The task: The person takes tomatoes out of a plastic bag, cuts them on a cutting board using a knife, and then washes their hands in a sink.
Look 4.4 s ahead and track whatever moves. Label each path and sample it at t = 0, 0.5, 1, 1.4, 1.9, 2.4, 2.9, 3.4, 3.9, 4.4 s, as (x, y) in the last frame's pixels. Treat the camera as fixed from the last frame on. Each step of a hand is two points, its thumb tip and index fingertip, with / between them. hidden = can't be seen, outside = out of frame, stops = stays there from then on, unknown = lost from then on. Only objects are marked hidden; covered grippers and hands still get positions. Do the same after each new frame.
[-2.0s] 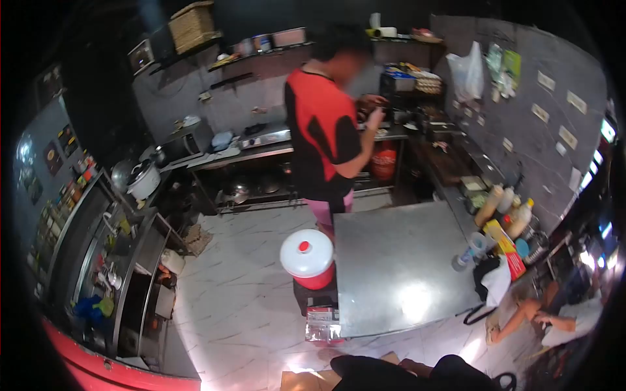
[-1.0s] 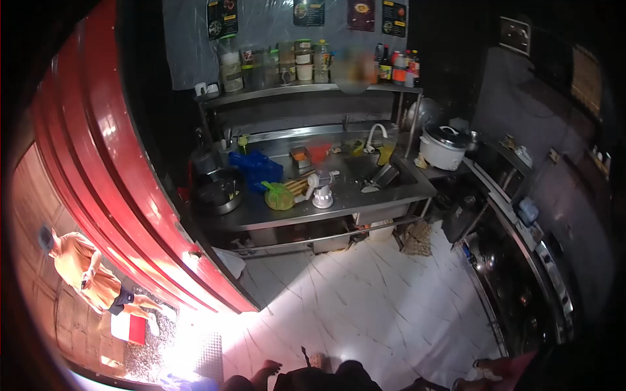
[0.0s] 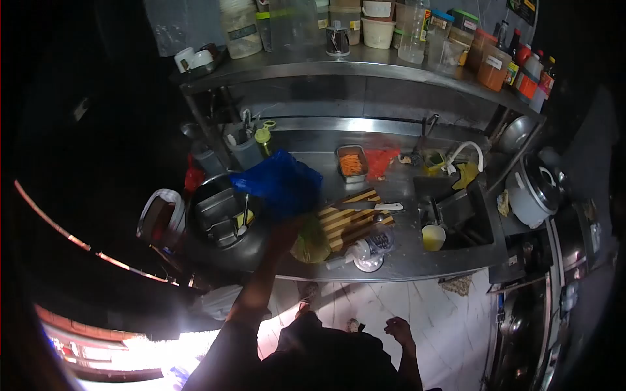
green plastic bag of tomatoes: (310, 242) (310, 242) (310, 242) (307, 234) (304, 232) (304, 236) (297, 235) (297, 228) (298, 239) (301, 243)
left hand: (299, 227)/(301, 222) (295, 233)/(294, 232) (288, 229)/(286, 228) (287, 227)/(291, 224) (293, 233)/(289, 207) (288, 244)/(294, 235) (275, 225)/(270, 223) (284, 232)/(277, 227) (269, 244)/(264, 238) (303, 243)/(301, 237)
right hand: (387, 325)/(386, 325) (345, 301)/(349, 300) (311, 259)/(317, 255) (301, 251)/(306, 245) (303, 250)/(305, 242) (308, 256)/(308, 246) (310, 260)/(307, 251) (301, 246)/(301, 237) (319, 256)/(309, 224) (323, 250)/(311, 221)

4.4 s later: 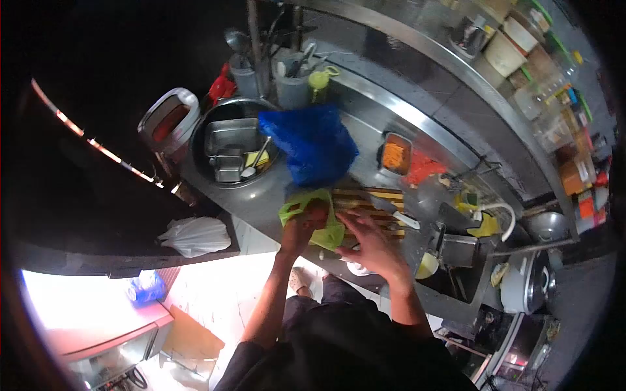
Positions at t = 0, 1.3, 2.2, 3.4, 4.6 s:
green plastic bag of tomatoes: (315, 219) (302, 218) stops
white-handled kitchen knife: (393, 211) (373, 225) (386, 225) (378, 206) (378, 206)
red tomato: (316, 212) (340, 236) (375, 204) (391, 203) (399, 227)
left hand: (317, 221)/(318, 212) (336, 234)/(338, 229) (377, 208)/(377, 200) (390, 201)/(384, 199) (344, 195)/(343, 183)
right hand: (340, 251)/(344, 211) (403, 247)/(399, 242) (406, 249)/(404, 243) (391, 209)/(396, 192) (399, 220)/(392, 222)

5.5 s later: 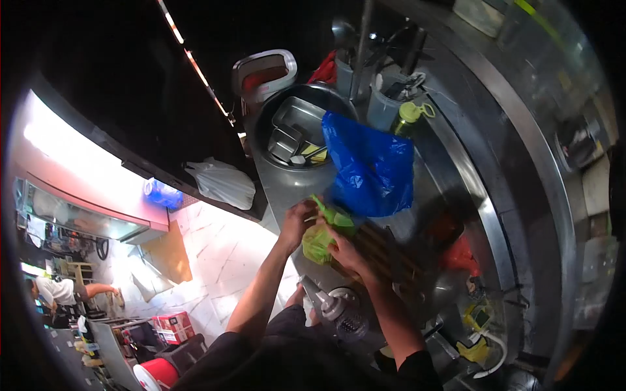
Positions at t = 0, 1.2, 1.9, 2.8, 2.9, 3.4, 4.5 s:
green plastic bag of tomatoes: (323, 235) (312, 220) (311, 216) (311, 216) (311, 216) (311, 226) (317, 227)
red tomato: hidden (304, 224) (339, 231) (376, 271) (375, 274) (370, 266) hidden
red tomato: hidden hidden hidden hidden hidden (301, 223) (273, 226)
left hand: (311, 206)/(319, 205) (300, 233)/(301, 217) (337, 232)/(339, 228) (348, 227)/(350, 223) (334, 218)/(335, 214) (297, 234)/(299, 222) (283, 241)/(279, 222)
right hand: (328, 245)/(327, 226) (303, 230)/(303, 213) (340, 233)/(349, 225) (375, 272)/(376, 269) (376, 274)/(375, 272) (370, 263)/(374, 258) (309, 225)/(313, 216)

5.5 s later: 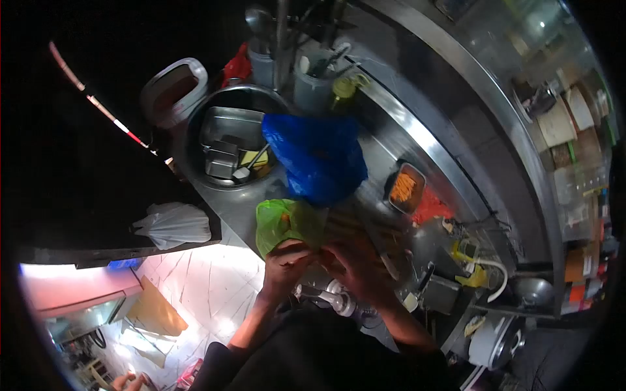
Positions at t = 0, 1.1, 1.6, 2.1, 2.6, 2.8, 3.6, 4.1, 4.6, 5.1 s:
red tomato: (301, 256) (367, 237) hidden hidden hidden hidden hidden hidden hidden hidden
red tomato: (330, 259) (394, 245) (358, 260) hidden hidden hidden hidden hidden hidden hidden
red tomato: hidden hidden hidden hidden hidden hidden (296, 238) (387, 236) (355, 250) hidden
left hand: (313, 257)/(314, 253) (339, 239)/(337, 235) (356, 255)/(358, 246) (287, 221)/(289, 220) (285, 221)/(283, 216) (283, 234)/(283, 229) (291, 230)/(291, 228) (342, 243)/(346, 237) (350, 247)/(354, 234) (283, 224)/(274, 211)
right hand: (324, 267)/(324, 247) (386, 254)/(398, 240) (355, 263)/(355, 251) (337, 244)/(332, 233) (304, 226)/(302, 220) (298, 227)/(298, 223) (298, 241)/(301, 230) (393, 235)/(390, 225) (355, 255)/(357, 239) (308, 242)/(304, 229)

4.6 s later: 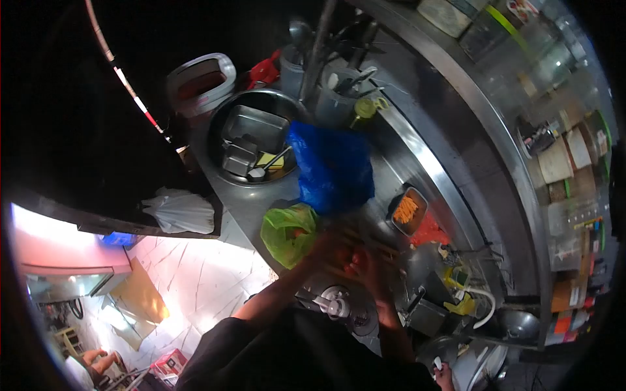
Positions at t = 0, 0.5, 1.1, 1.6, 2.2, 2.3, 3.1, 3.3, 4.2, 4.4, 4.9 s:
green plastic bag of tomatoes: (290, 235) (291, 233) (293, 239) (291, 237) (296, 240) (295, 239) (295, 232) (295, 232) (295, 232) (306, 236) (303, 239)
red tomato: hidden (288, 220) (296, 234) (304, 238) (350, 237) (356, 234) hidden hidden hidden (351, 237) (351, 237)
red tomato: hidden hidden hidden hidden hidden hidden (305, 245) (309, 245) (341, 250) (381, 242) hidden
left hand: (352, 256)/(358, 245) (291, 227)/(284, 213) (291, 243)/(292, 232) (293, 254)/(295, 249) (296, 253)/(300, 248) (297, 251)/(301, 247) (306, 257)/(305, 234) (311, 257)/(309, 233) (327, 259)/(328, 237) (303, 258)/(290, 216) (295, 255)/(286, 243)
right hand: (355, 265)/(359, 250) (313, 246)/(311, 234) (301, 242)/(297, 230) (300, 240)/(301, 230) (355, 235)/(348, 230) (355, 234)/(354, 226) (319, 246)/(319, 233) (318, 245)/(318, 240) (339, 250)/(341, 235) (377, 243)/(381, 235) (382, 251)/(382, 243)

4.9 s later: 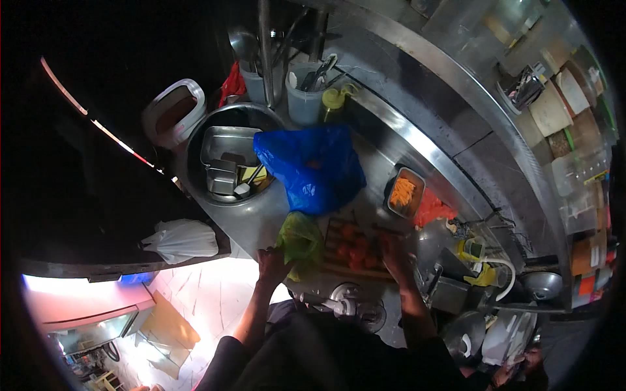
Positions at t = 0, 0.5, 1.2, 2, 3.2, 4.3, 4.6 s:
green plastic bag of tomatoes: (299, 244) (308, 247) (307, 332) outside hidden hidden hidden
white-handled kitchen knife: (381, 231) (380, 243) (394, 262) hidden hidden hidden hidden
left hand: (294, 262)/(284, 251) (295, 256)/(297, 251) (258, 329)/(268, 325) outside unknown
right hand: (383, 241)/(381, 233) (390, 251)/(394, 239) (411, 259)/(414, 248) outside unknown

